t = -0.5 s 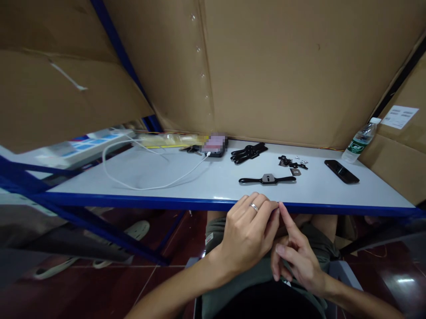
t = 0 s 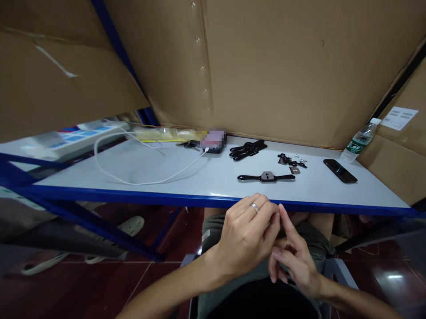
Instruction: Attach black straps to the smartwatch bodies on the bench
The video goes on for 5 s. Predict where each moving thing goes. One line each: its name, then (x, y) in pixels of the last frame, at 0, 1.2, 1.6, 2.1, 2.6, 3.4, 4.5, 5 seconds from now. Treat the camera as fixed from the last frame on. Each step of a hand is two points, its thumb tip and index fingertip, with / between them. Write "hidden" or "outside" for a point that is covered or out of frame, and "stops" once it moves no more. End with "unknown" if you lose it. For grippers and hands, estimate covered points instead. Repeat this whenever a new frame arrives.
left hand: (273, 209)/(275, 226) (270, 220)/(278, 233) (280, 222)/(282, 220) (280, 222)/(279, 228) (288, 233)/(292, 229) (286, 235)/(292, 234) (276, 226)/(283, 237) (273, 223)/(278, 239)
right hand: (271, 247)/(272, 205) (276, 268)/(266, 212) (296, 253)/(266, 218) (290, 241)/(260, 228) (291, 251)/(258, 240) (297, 264)/(253, 238) (297, 278)/(270, 221) (296, 278)/(270, 223)

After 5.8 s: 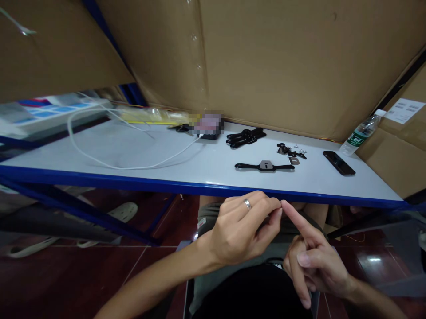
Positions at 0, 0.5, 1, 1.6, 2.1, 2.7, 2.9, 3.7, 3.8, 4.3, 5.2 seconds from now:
left hand: (275, 206)/(282, 214) (276, 204)/(282, 212) (277, 206)/(281, 215) (274, 203)/(275, 217) (273, 197)/(272, 213) (267, 206)/(267, 220) (268, 208)/(269, 221) (289, 214)/(290, 228) (291, 215)/(292, 227) (283, 207)/(279, 217) (247, 169)/(251, 165)
right hand: (293, 250)/(269, 207) (291, 248)/(272, 204) (290, 249)/(273, 202) (283, 248)/(270, 202) (275, 249)/(263, 196) (274, 251)/(259, 205) (270, 252)/(256, 204) (322, 252)/(281, 211) (321, 250)/(282, 210) (319, 200)/(306, 203) (300, 159)/(302, 158)

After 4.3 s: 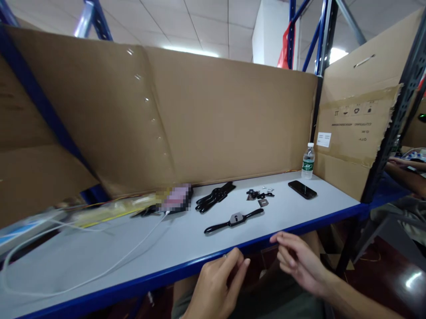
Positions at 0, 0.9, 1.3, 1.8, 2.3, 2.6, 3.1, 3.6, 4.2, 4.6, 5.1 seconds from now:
small black watch part: hidden (272, 191) (251, 202) (238, 214) (237, 217) hidden hidden hidden hidden hidden hidden
left hand: (243, 259)/(242, 271) (218, 228)/(222, 222) (218, 228)/(222, 224) (218, 228)/(223, 224) (217, 228)/(222, 226) (217, 228)/(222, 225) (217, 228)/(222, 225) (221, 227)/(226, 222) stops
right hand: (276, 236)/(271, 242) (270, 195)/(272, 193) (251, 201)/(255, 202) (239, 215)/(240, 217) (275, 180)/(273, 182) (272, 188)/(272, 188) (273, 188)/(272, 189) (260, 187)/(260, 188) (231, 213)/(234, 213) (233, 214)/(235, 216) (233, 213)/(238, 214)

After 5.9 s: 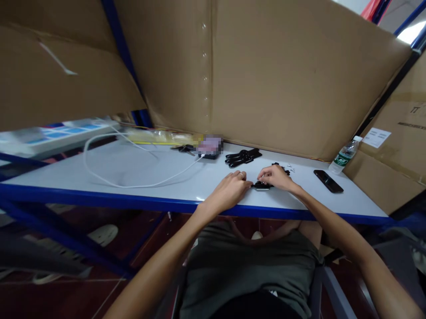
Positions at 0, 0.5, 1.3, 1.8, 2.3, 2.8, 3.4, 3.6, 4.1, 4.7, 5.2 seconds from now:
right hand: (260, 179)/(258, 180) (264, 177)/(265, 182) (269, 172)/(264, 173) (263, 173)/(257, 171) (260, 175)/(254, 173) (267, 172)/(260, 172) (271, 174)/(264, 175) (268, 176)/(261, 177) (267, 178)/(260, 178) (267, 178)/(258, 174) (269, 175)/(261, 173)

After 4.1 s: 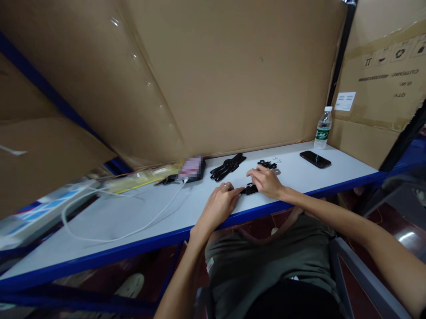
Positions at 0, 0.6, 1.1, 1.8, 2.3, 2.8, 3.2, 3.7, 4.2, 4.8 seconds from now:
black smartwatch with grey back: (252, 188) (251, 188) (251, 188) (251, 188) (252, 188) (252, 188) (251, 189) (249, 190) (251, 188) (276, 188)
right hand: (252, 177)/(246, 180) (252, 177)/(241, 177) (253, 173)/(245, 175) (253, 173)/(246, 173) (252, 174)/(246, 175) (253, 172)/(248, 175) (250, 183)/(254, 183) (249, 183)/(254, 183) (268, 185)/(264, 183) (292, 187)/(288, 187)

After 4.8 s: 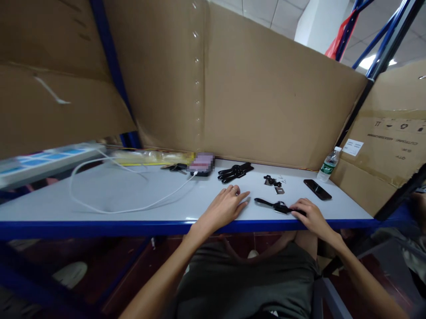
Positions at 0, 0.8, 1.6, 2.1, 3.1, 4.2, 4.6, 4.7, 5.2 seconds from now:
black smartwatch with grey back: (280, 207) (301, 183) stops
all-black smartwatch: hidden hidden (241, 182) (242, 203) (255, 199) stops
left hand: (245, 202)/(249, 194) (243, 203)/(244, 201) (225, 190)/(235, 188) (222, 204)/(232, 203) (239, 200)/(246, 198) (239, 204)/(243, 200) stops
right hand: (293, 211)/(289, 210) (305, 200)/(305, 195) (310, 206)/(309, 211) stops

